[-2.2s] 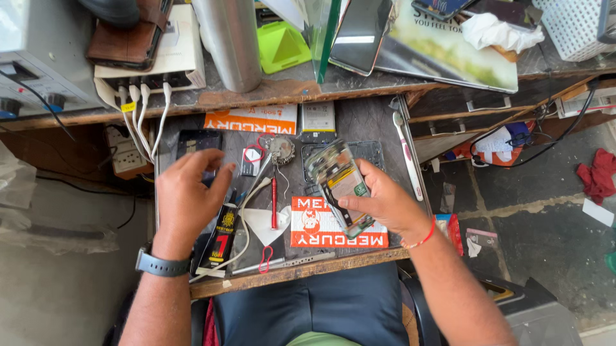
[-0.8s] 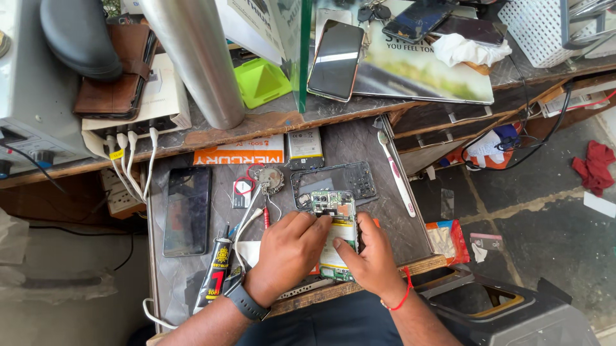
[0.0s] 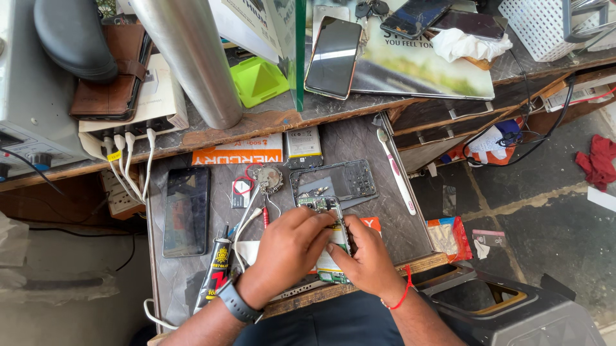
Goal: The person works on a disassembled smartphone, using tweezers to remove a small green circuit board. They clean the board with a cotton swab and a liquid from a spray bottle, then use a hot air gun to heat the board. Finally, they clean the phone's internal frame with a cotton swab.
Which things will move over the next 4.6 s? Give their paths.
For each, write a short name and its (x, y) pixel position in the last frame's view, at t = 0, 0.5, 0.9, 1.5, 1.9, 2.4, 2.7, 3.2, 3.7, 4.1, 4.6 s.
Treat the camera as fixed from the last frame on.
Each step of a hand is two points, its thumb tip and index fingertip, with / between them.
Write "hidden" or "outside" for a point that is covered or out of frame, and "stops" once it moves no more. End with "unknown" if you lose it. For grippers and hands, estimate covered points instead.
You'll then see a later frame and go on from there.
disassembled smartphone with exposed battery: (330, 239) (329, 241) (340, 231) (342, 232) (342, 234) (342, 233) (343, 235) (344, 237) (369, 215) (379, 223) (381, 238)
small green circuit board: (334, 277) (333, 277) (341, 272) (342, 274) (341, 273) (342, 272) (339, 269) (341, 275) (329, 235) (334, 211) (333, 211)
left hand: (327, 234)/(332, 217) (326, 235)/(325, 227) (323, 225)/(319, 213) (322, 237)/(335, 215) (335, 235)/(339, 209) (339, 248)/(347, 216) (339, 250)/(347, 224) (341, 248)/(346, 224) (326, 228)/(325, 211) (331, 236)/(318, 198) (328, 232)/(328, 218)
right hand: (328, 247)/(332, 233) (327, 248)/(333, 236) (340, 237)/(340, 217) (345, 239)/(346, 218) (340, 241)/(341, 215) (337, 239)/(341, 220) (337, 241)/(343, 220) (341, 246)/(343, 221) (374, 224)/(367, 201) (374, 233)/(371, 208) (366, 248)/(374, 217)

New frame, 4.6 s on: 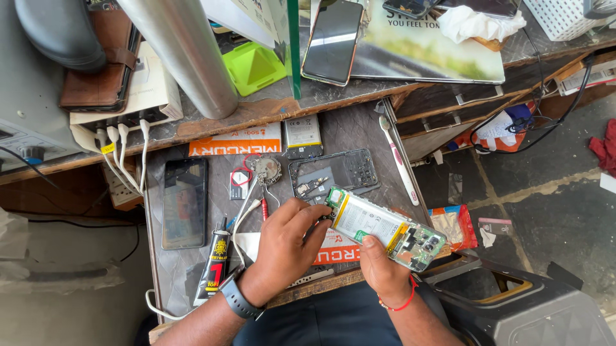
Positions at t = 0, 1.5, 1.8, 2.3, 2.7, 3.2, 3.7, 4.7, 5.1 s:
disassembled smartphone with exposed battery: (383, 229) (362, 249) (364, 249) (378, 241) (385, 235) (386, 236) (383, 247) (383, 241) (368, 253)
small green circuit board: (334, 201) (321, 205) (321, 205) (334, 203) (336, 204) (339, 204) (347, 202) (337, 208) (326, 211)
left hand: (328, 223)/(327, 209) (318, 222)/(314, 220) (317, 222)/(312, 220) (333, 237)/(335, 207) (342, 251)/(346, 212) (328, 231)/(331, 215) (334, 245)/(341, 212) (325, 227)/(325, 208) (322, 216)/(318, 215)
right hand: (367, 238)/(376, 206) (345, 254)/(362, 235) (346, 256)/(364, 235) (365, 250)/(383, 223) (372, 244)/(386, 210) (372, 244)/(389, 216) (364, 250)/(387, 228) (370, 248)/(391, 224) (351, 258)/(373, 241)

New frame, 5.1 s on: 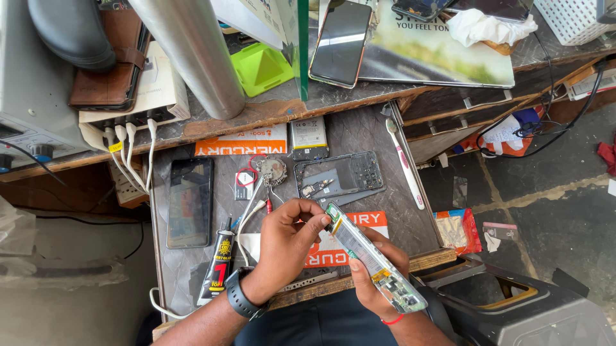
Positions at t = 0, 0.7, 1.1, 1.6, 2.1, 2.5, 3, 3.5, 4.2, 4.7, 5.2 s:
disassembled smartphone with exposed battery: (372, 257) (374, 251) (374, 242) (377, 237) (377, 240) (367, 242) (383, 236) (371, 250) (389, 229) (358, 232) (332, 231)
small green circuit board: (331, 213) (327, 216) (326, 214) (329, 212) (330, 208) (322, 213) (335, 206) (330, 208) (342, 204) (317, 198) (327, 199)
left hand: (327, 218)/(323, 217) (322, 218)/(316, 220) (320, 215)/(316, 218) (324, 212)/(318, 216) (323, 221)/(323, 211) (313, 225)/(314, 217) (328, 224)/(323, 213) (323, 224)/(320, 220) (322, 219)/(321, 210) (297, 204)/(308, 200) (302, 216)/(294, 197)
right hand: (355, 261)/(378, 245) (358, 256)/(377, 235) (361, 249)/(372, 227) (365, 246)/(371, 220) (362, 248)/(375, 223) (355, 251)/(364, 226) (370, 245)/(380, 217) (355, 256)/(372, 234) (378, 242)/(391, 209) (342, 259)/(363, 207) (366, 225)/(317, 222)

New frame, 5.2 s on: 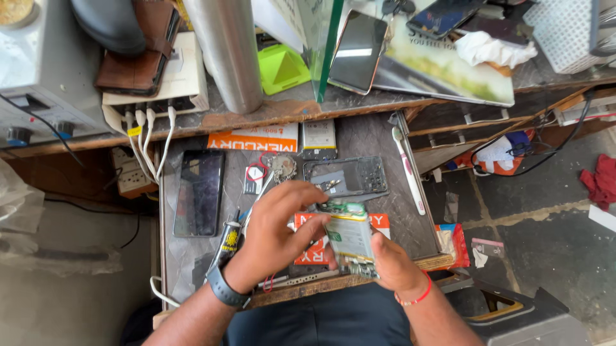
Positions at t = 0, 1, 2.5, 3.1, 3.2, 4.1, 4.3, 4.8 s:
small green circuit board: (343, 208) (341, 226) (335, 221) (345, 209) (349, 211) (345, 211) (339, 213) (336, 219)
left hand: (323, 220)/(318, 201) (325, 229)/(314, 219) (319, 224)/(310, 216) (323, 217)/(325, 193) (326, 221)/(327, 196) (318, 221)/(329, 203) (316, 216)/(322, 205) (309, 217)/(311, 213)
right hand: (380, 234)/(330, 230) (361, 249)/(331, 224) (359, 244)/(329, 229) (378, 235)/(338, 224) (384, 234)/(335, 227) (368, 234)/(335, 227) (364, 235)/(330, 228) (359, 237)/(330, 229)

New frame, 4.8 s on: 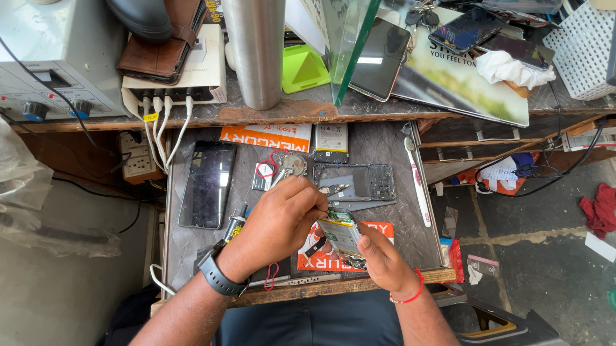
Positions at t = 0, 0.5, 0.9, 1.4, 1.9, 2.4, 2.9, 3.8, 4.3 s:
disassembled smartphone with exposed battery: (343, 237) (342, 240) (344, 237) (352, 232) (350, 235) (350, 236) (368, 222) (372, 226) (373, 233)
metal tweezers: (308, 280) (308, 280) (308, 280) (308, 280) (308, 280) (308, 280) (308, 280) (308, 284) (266, 274)
small green circuit board: (340, 216) (337, 222) (334, 214) (351, 206) (346, 212) (347, 215) (370, 186) (375, 187) (375, 193)
left hand: (315, 213)/(318, 209) (324, 227)/(314, 217) (330, 227)/(323, 209) (342, 221)/(349, 204) (344, 225)/(342, 208) (342, 227)/(339, 220) (262, 180)/(257, 173) (304, 303)/(300, 283) (287, 272)/(287, 260)
right hand: (363, 237)/(333, 226) (363, 243)/(332, 217) (363, 237)/(332, 227) (367, 232)/(339, 218) (363, 240)/(341, 220) (366, 241)/(337, 227) (401, 219)/(349, 204) (409, 220)/(351, 207) (411, 224)/(351, 216)

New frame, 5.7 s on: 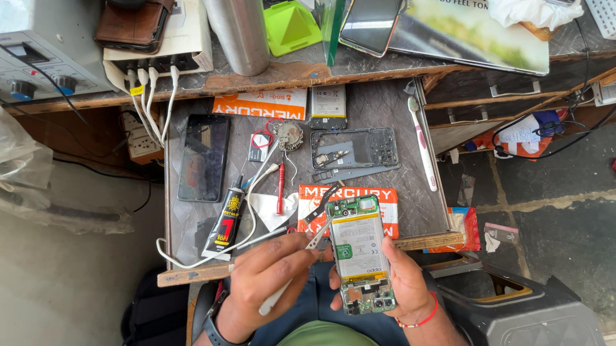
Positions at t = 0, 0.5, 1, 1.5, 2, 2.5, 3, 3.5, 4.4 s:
disassembled smartphone with exposed battery: (361, 254) (356, 260) (353, 263) (352, 268) (346, 265) (341, 259) (353, 257) (370, 195) (353, 203)
metal tweezers: (294, 270) (293, 261) (291, 253) (288, 266) (279, 257) (271, 244) (288, 223) (234, 215) (267, 229)
small green circuit board: (352, 207) (346, 211) (346, 216) (342, 225) (340, 231) (333, 219) (337, 216) (294, 197) (327, 220)
left hand: (305, 263)/(310, 250) (303, 253)/(305, 249) (304, 253)/(304, 250) (301, 261)/(299, 266) (293, 263)/(287, 256) (272, 246)/(278, 241) (319, 225)/(314, 219) (270, 208)/(271, 205) (302, 226)/(303, 229)
right hand: (391, 236)/(341, 232) (384, 236)/(334, 236) (379, 240)/(329, 242) (378, 245)/(325, 251) (377, 256)/(319, 260) (369, 249)/(318, 246) (370, 251)/(337, 237) (373, 195)/(359, 175) (336, 233)/(335, 220)

